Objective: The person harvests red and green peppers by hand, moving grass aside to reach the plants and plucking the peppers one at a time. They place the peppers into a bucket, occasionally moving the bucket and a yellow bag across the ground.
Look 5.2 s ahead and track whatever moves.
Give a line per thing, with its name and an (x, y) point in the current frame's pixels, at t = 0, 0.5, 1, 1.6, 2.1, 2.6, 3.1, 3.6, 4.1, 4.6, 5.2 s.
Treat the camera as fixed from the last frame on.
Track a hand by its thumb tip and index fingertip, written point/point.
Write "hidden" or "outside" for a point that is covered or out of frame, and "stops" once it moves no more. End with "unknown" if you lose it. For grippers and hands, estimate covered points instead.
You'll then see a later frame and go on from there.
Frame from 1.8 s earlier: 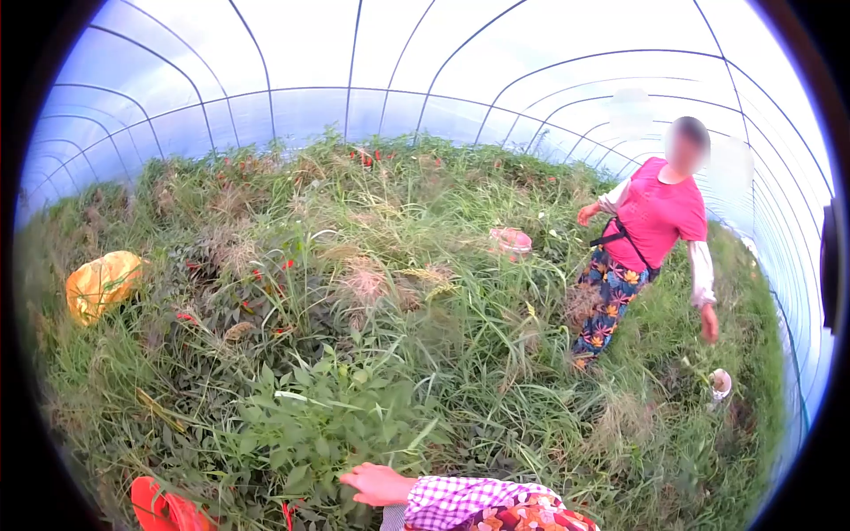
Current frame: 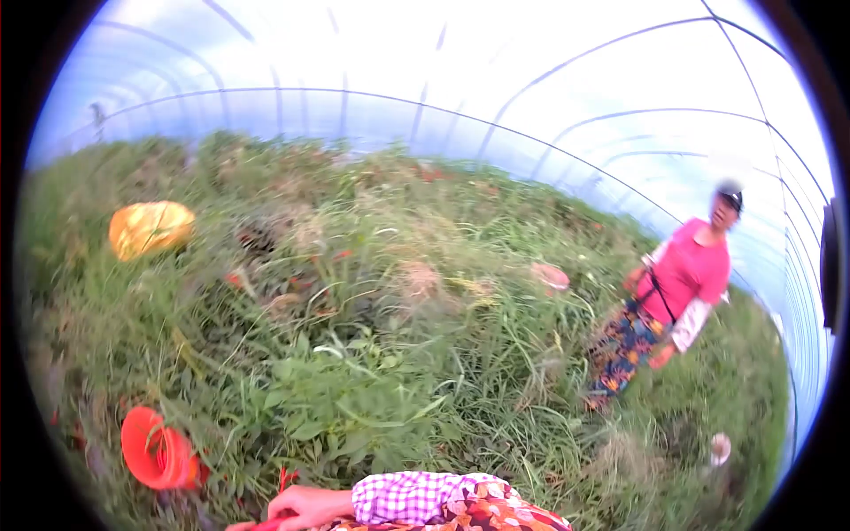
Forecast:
handful of red chili peppers: (270, 523) (262, 506) (133, 477) hidden hidden hidden hidden hidden hidden hidden hidden
red chili pepper: hidden hidden hidden hidden hidden hidden (342, 420) (342, 420) (342, 420) (342, 420) (350, 448)
left hand: outside/(251, 530) (245, 530)/(249, 527) (154, 522)/(159, 520) outside outside outside (322, 464)/(297, 431) (400, 485)/(406, 458) (381, 506)/(386, 485) (388, 518)/(384, 493) (378, 526)/(391, 502)
right hand: (283, 530)/(279, 523) (300, 505)/(299, 495) (345, 501)/(344, 496) (356, 498)/(356, 489) (381, 432)/(369, 400) (411, 457)/(410, 447) (456, 485)/(447, 479) (448, 481)/(441, 471) (424, 443)/(433, 431) (399, 518)/(395, 512) (366, 464)/(368, 465)

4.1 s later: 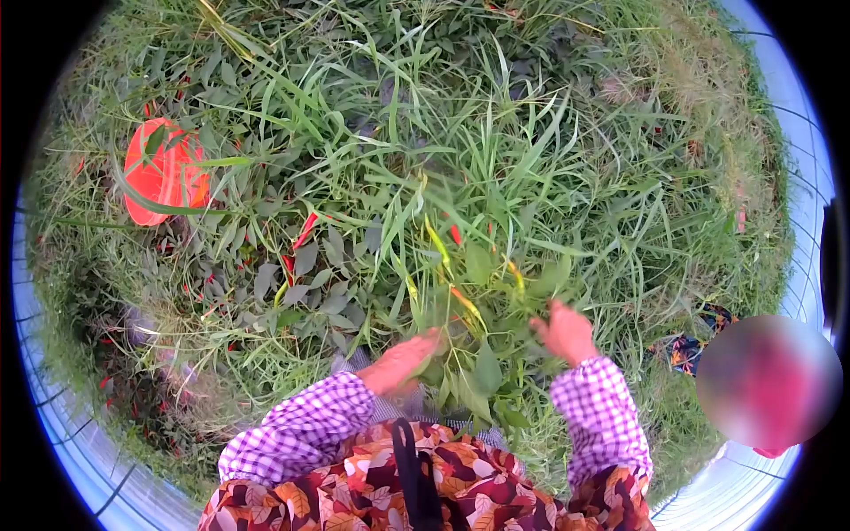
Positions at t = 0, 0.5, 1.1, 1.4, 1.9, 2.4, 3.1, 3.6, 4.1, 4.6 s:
red chili pepper: (456, 234) (456, 234) (432, 255) (439, 258) (512, 313) (295, 410) hidden hidden hidden hidden
left hand: (417, 369)/(442, 340) (413, 407)/(433, 366) (394, 393)/(433, 375) (394, 393)/(432, 376) (438, 384)/(479, 357) (324, 403)/(318, 381) (298, 432)/(293, 422) (328, 416)/(321, 405) (336, 408)/(330, 399) (336, 407)/(331, 399)
right hand: (533, 323)/(554, 309) (426, 414)/(427, 392) (438, 275)/(439, 276) (443, 304)/(444, 300) (557, 350)/(556, 325) (359, 398)/(355, 386) (272, 378)/(269, 360) (306, 245)/(308, 243) (318, 202)/(323, 204) (321, 194)/(328, 202)

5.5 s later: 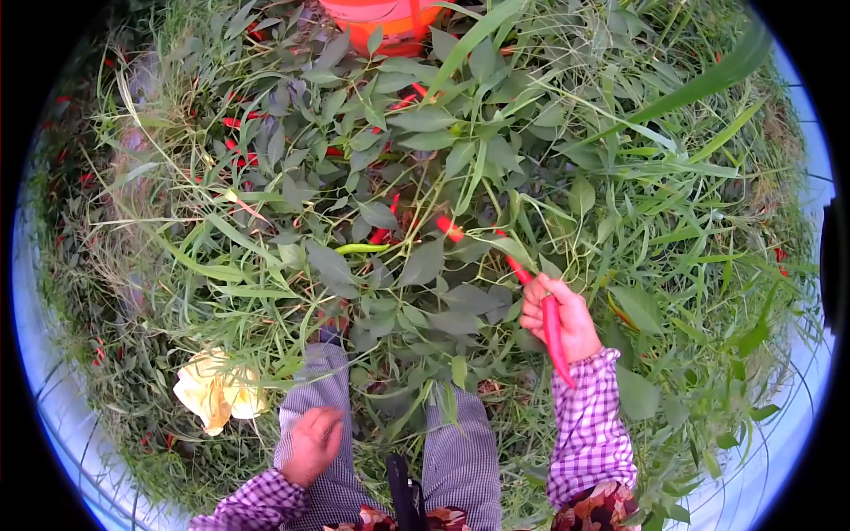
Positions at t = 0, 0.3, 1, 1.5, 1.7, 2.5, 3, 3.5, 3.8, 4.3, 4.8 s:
long red chili pepper: (555, 339) (529, 354) (551, 388) (523, 343) (517, 330) (552, 359) (583, 384) (488, 386) (482, 351) (526, 304) (489, 288)
small red chili pepper: (450, 228) (450, 228) (450, 228) (450, 228) (450, 228) (450, 228) (450, 228) (450, 228) (458, 257) (472, 315) (487, 381)
left hand: (340, 426)/(342, 411) (473, 327)/(481, 309) (529, 226)/(539, 237) (540, 271)/(537, 238) (544, 259)/(547, 234) (550, 269)/(546, 261) (531, 281)/(528, 279) (436, 251)/(442, 237) (449, 223)/(444, 226) (482, 260)/(479, 268) (474, 356)/(476, 357)
right hand: (542, 277)/(543, 293) (525, 282)/(520, 296) (562, 333)/(553, 333) (541, 294)/(542, 287) (555, 279)/(552, 270) (542, 299)/(547, 279) (603, 358)/(607, 356) (476, 355)/(482, 346) (475, 299)/(473, 295) (484, 252)/(485, 249) (499, 250)/(502, 239)

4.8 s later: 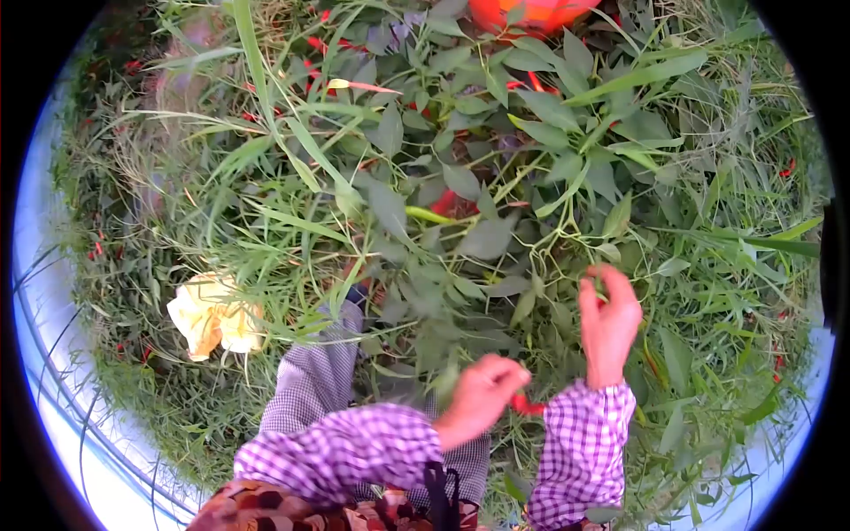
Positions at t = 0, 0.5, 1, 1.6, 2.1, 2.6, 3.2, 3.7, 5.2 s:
long red chili pepper: (584, 331) (583, 298) outside hidden hidden hidden hidden hidden hidden
left hand: (524, 379)/(524, 379) (405, 393)/(422, 349) (288, 367)/(293, 349) (374, 248)/(378, 181) (226, 318)/(227, 306) (420, 345)/(436, 324) (413, 303)/(418, 290) (428, 328)/(419, 293) (409, 296)/(418, 286)
right hand: (588, 288)/(594, 277) (483, 382)/(514, 336) unknown

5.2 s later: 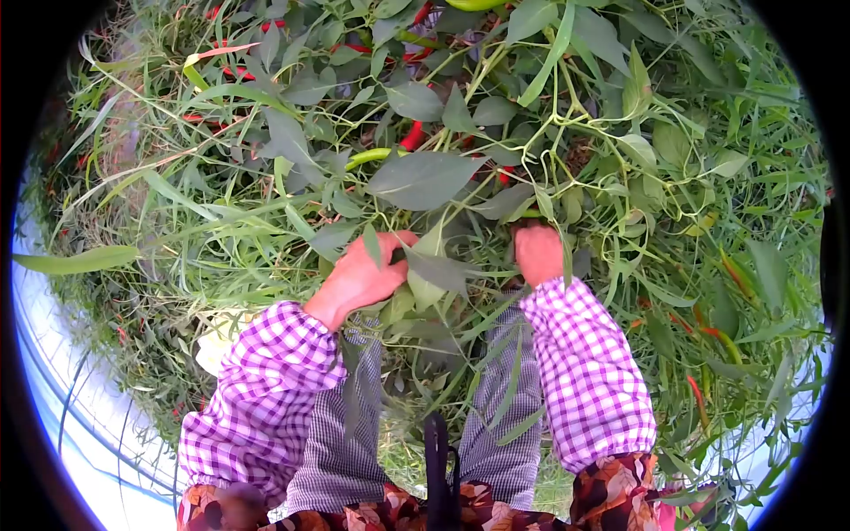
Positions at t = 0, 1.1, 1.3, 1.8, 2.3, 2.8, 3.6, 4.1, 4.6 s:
pair of red chili peppers: hidden hidden hidden hidden hidden hidden (582, 344) (557, 360) hidden
left hand: (411, 265)/(421, 249) (446, 288)/(436, 266) (457, 290)/(460, 267) (478, 313)/(472, 285) (478, 310)/(476, 284) (472, 297)/(473, 274) (431, 294)/(457, 274) (417, 311)/(428, 286) (308, 250)/(309, 212)
right hand: (526, 244)/(525, 238) (490, 319)/(503, 312) (460, 333)/(470, 313) (460, 328)/(473, 319) (485, 371)/(484, 372) (486, 245)/(496, 229) (623, 325)/(622, 322) (662, 273)/(630, 297) unknown

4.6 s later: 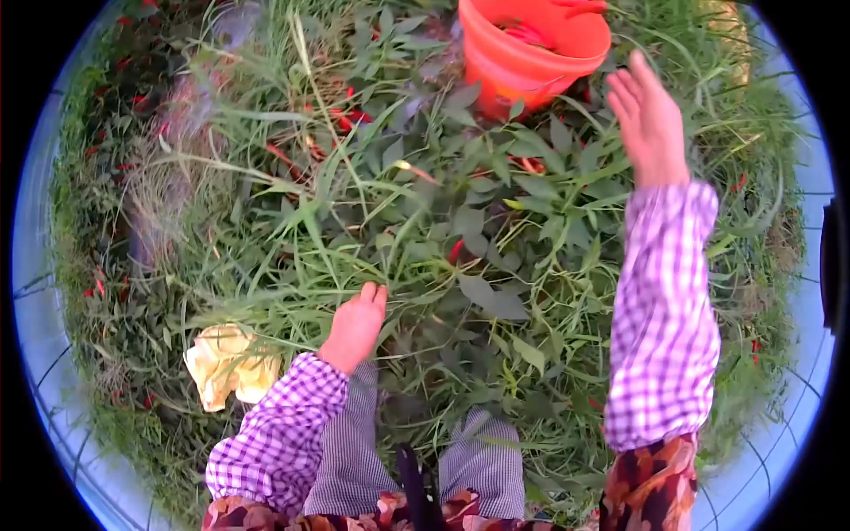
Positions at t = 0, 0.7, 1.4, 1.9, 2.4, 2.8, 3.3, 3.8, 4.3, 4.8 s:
left hand: (372, 313)/(382, 289) (358, 281)/(360, 274) (370, 335)/(374, 328) (389, 341)/(391, 333) (431, 383)/(439, 366) (437, 385)/(440, 369) (427, 301)/(436, 281) (425, 285)/(423, 274) (396, 272)/(385, 261) (462, 286)/(469, 278)
right hand: (627, 62)/(614, 70) (550, 370)/(550, 364) (549, 366)/(544, 351) (552, 334)/(542, 320) (479, 289)/(483, 265) (448, 344)/(440, 330) (473, 353)/(474, 344) (470, 320)/(479, 305) (455, 310)/(462, 290) (472, 304)/(473, 298)

